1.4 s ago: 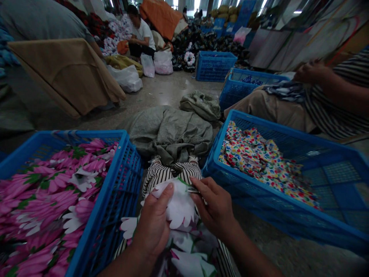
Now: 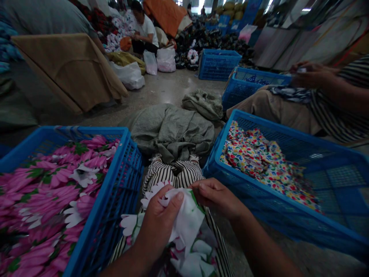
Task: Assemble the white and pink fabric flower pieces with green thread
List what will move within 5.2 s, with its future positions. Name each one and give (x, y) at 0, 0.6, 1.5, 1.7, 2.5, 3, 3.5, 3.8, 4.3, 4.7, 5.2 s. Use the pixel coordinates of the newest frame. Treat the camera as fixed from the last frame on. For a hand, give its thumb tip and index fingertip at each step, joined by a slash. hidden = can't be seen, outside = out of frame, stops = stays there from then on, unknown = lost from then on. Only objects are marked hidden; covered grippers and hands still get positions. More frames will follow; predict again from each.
white and pink fabric flower piece: (187, 217) (187, 219) (179, 190) (178, 195) (185, 207) (183, 206) (180, 198) (183, 195) (182, 192) (170, 206) hidden
small metal thread snips: (203, 184) (207, 178) (196, 207) hidden hidden hidden (200, 184) (199, 186) (207, 185) (210, 187) (212, 190)
left hand: (184, 194)/(182, 198) (183, 194)/(181, 200) (178, 187)/(184, 184) (173, 183)/(179, 178) (183, 192)/(187, 194) (180, 192)/(184, 191) (177, 184)/(182, 180) (173, 185)/(171, 179) (174, 186)/(171, 185) (154, 174)/(163, 186) (139, 250)/(143, 226)
right hand: (198, 185)/(193, 201) (209, 170)/(197, 180) (184, 206)/(181, 204) (206, 183)/(204, 188) (196, 182)/(186, 184) (208, 171)/(197, 175) (192, 188)/(185, 183) (188, 193)/(185, 191) (200, 185)/(200, 195) (178, 203)/(181, 220) (203, 190)/(207, 200)

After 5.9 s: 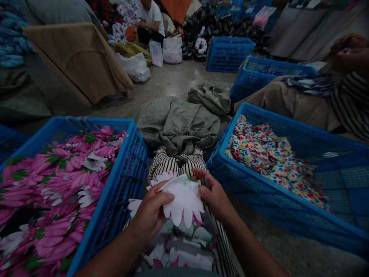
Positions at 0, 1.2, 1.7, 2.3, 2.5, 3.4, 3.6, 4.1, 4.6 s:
white and pink fabric flower piece: (183, 200) (183, 195) (183, 196) (179, 186) (177, 185) (180, 187) (182, 188) (178, 187) (182, 188)
small metal thread snips: hidden hidden hidden (212, 175) (208, 180) (206, 183) (206, 185) (206, 192) hidden
left hand: (177, 195)/(180, 186) (177, 178)/(178, 182) (175, 179)/(177, 182) (169, 191)/(174, 195) (167, 188)/(172, 193) (173, 188)/(182, 181) (172, 190)/(183, 181) (171, 186)/(180, 179) (171, 191)/(184, 183)
right hand: (197, 188)/(191, 173) (195, 188)/(186, 184) (209, 176)/(200, 178) (206, 176)/(203, 180) (204, 181)/(200, 187) (193, 184)/(195, 187) (188, 190)/(187, 181) (195, 188)/(195, 194) (190, 193)/(189, 190)

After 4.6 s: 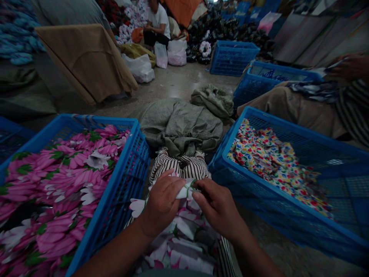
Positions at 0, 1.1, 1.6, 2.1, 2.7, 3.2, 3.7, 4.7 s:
white and pink fabric flower piece: (186, 190) (187, 189) (192, 190) (198, 193) (193, 189) (192, 184) (187, 189) hidden
small metal thread snips: hidden hidden hidden (213, 187) hidden hidden hidden (225, 185)
left hand: (174, 192)/(189, 184) (184, 174)/(185, 175) (186, 184)/(178, 173) (205, 207)/(199, 201) (193, 188)/(194, 192) (192, 183)/(188, 185) (185, 180)/(186, 182) (132, 201)/(136, 186)
right hand: (194, 195)/(193, 192) (200, 185)/(193, 181) (197, 187)/(195, 182) (201, 187)/(197, 187) (191, 189)/(193, 188) (195, 187)/(196, 188) (201, 192)/(201, 194) (219, 186)/(219, 191)

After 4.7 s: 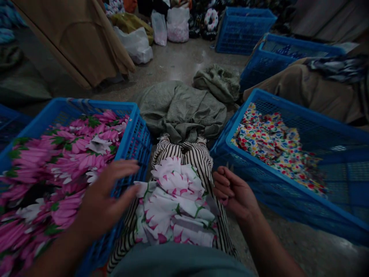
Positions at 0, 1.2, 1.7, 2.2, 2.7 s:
white and pink fabric flower piece: hidden (185, 193) (184, 200) (186, 202) (186, 203)
small metal thread snips: (229, 168) (215, 174) hidden hidden hidden
left hand: (136, 183)/(138, 169) (186, 173)/(182, 179) (192, 178)/(188, 174) (195, 181)/(192, 178) (192, 180)/(188, 180)
right hand: (223, 169)/(223, 174) (203, 171)/(199, 178) (198, 183)/(194, 176) (201, 182)/(195, 183) (202, 183)/(196, 179)

